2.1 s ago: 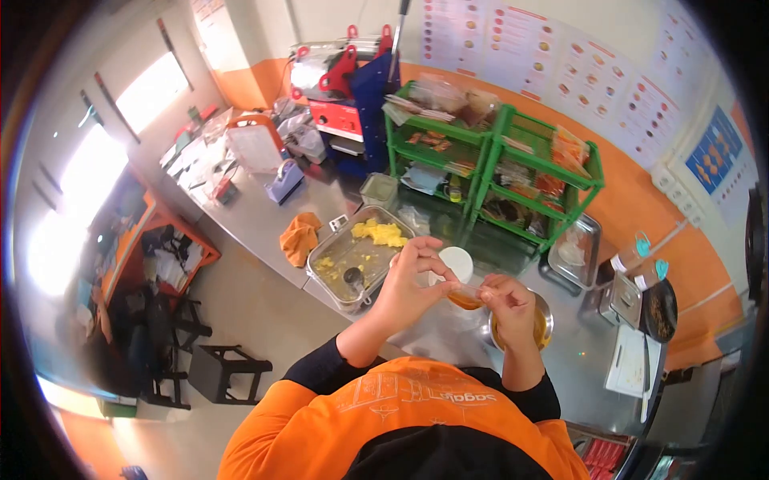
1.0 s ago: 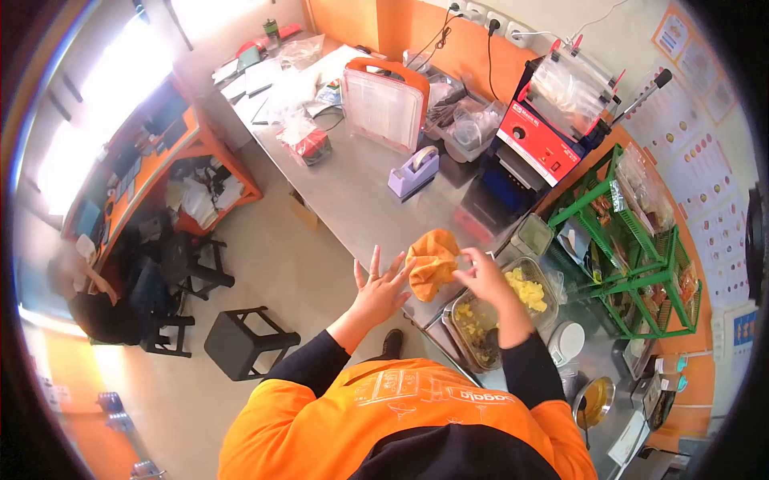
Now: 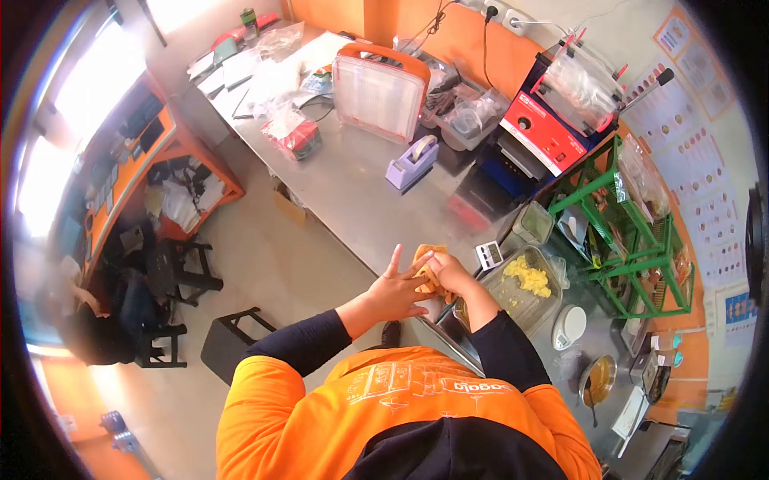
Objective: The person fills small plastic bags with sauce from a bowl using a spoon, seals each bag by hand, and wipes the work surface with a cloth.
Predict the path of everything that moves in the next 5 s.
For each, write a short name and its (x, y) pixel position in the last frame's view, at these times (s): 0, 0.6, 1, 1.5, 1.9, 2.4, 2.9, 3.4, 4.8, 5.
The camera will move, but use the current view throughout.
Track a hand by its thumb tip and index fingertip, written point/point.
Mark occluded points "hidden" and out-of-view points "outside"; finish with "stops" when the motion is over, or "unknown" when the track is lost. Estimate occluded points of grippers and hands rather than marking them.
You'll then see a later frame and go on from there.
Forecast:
left hand: (425, 314)/(435, 297) (423, 295)/(417, 275) (418, 304)/(430, 275) (432, 318)/(462, 292) (416, 261)/(445, 290) (417, 323)/(432, 325) (454, 391)/(455, 386) (559, 449)/(581, 450) (592, 427)/(601, 408) (555, 404)/(572, 389)
right hand: (428, 255)/(425, 260) (420, 258)/(415, 256) (429, 251)/(421, 256) (481, 249)/(477, 239) (579, 320)/(566, 306) (615, 372)/(610, 363) (557, 376)/(564, 359) (548, 377)/(557, 358) (578, 368)/(581, 359) (585, 370)/(588, 360)

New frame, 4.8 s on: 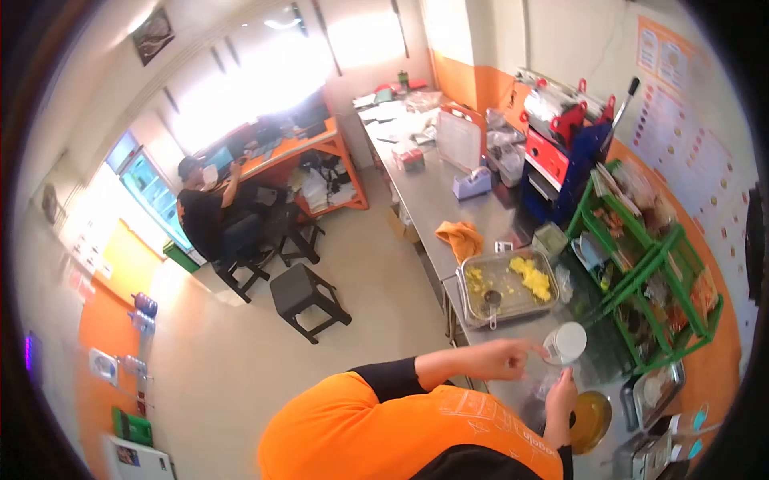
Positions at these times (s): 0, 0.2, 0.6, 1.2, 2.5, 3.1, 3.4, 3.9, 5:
black long-handled spoon: (572, 420) (572, 420) (572, 420) (572, 420) (572, 420) (572, 420) (572, 420) (572, 420) (589, 440)
small clear plastic bag: (548, 386) (553, 385) (544, 388) (537, 389) (526, 384) (547, 383) (554, 391) (556, 395) (555, 400)
left hand: (524, 375)/(542, 357) (506, 371)/(527, 357) (529, 379)/(543, 359) (526, 386)/(524, 386) (520, 377)/(520, 372) (534, 383)/(541, 372) (541, 398)/(552, 384) (550, 403)/(560, 389) (557, 411)/(560, 400)
right hand: (559, 381)/(564, 371) (565, 384)/(571, 370) (550, 388)/(547, 386) (554, 380)/(554, 376) (524, 378)/(522, 383) (542, 395)/(550, 393) (549, 400)/(561, 395) (561, 404)/(565, 400) (579, 469)/(585, 464)

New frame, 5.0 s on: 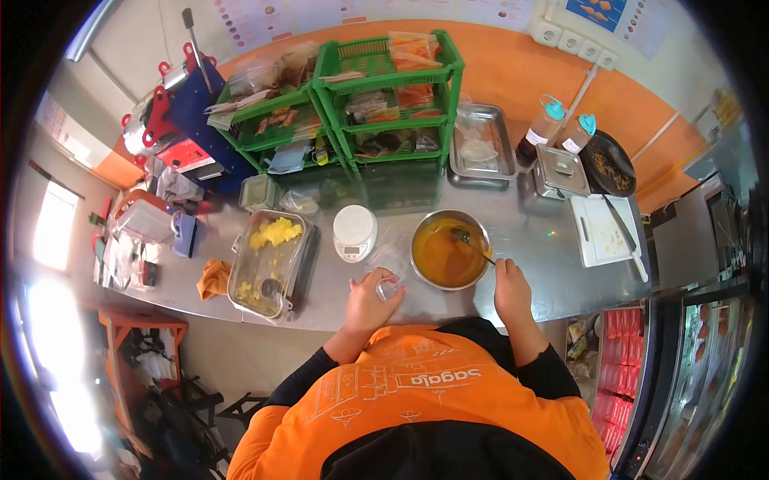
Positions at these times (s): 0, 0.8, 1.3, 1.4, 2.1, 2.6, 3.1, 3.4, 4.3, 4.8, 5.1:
black long-handled spoon: (477, 248) (487, 258) (521, 266) (523, 262) (496, 237) (485, 237) (482, 243) (480, 242) (479, 262) hidden hidden
small clear plastic bag: (388, 288) (389, 275) (400, 262) (407, 261) (443, 241) (445, 237) (441, 238) (441, 241) (392, 240) (401, 272) (405, 245)
left hand: (403, 290)/(392, 282) (408, 275)/(398, 269) (417, 265)/(407, 255) (422, 263)/(412, 253) (466, 247)/(454, 233) (469, 243)/(456, 227) (467, 248)/(458, 225) (466, 247)/(457, 228) (420, 249)/(410, 240) (413, 267)/(433, 250) (392, 241)/(393, 234)
right hand: (500, 279)/(499, 269) (512, 281)/(512, 285) (545, 287)/(548, 291) (547, 285)/(549, 289) (542, 269)/(546, 267) (544, 268)/(548, 260) (546, 271)/(548, 261) (530, 273)/(535, 268) (506, 284)/(508, 280) (426, 289)/(427, 256) (415, 251)/(415, 236)

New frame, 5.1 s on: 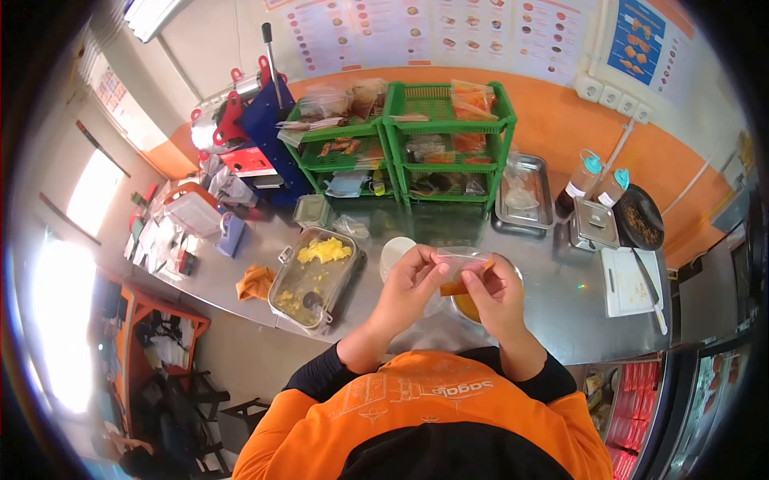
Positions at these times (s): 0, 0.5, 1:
small clear plastic bag: (457, 272) (456, 274) (441, 271)
right hand: (464, 279)/(465, 266) (458, 270)/(458, 260) (449, 269)/(450, 263)

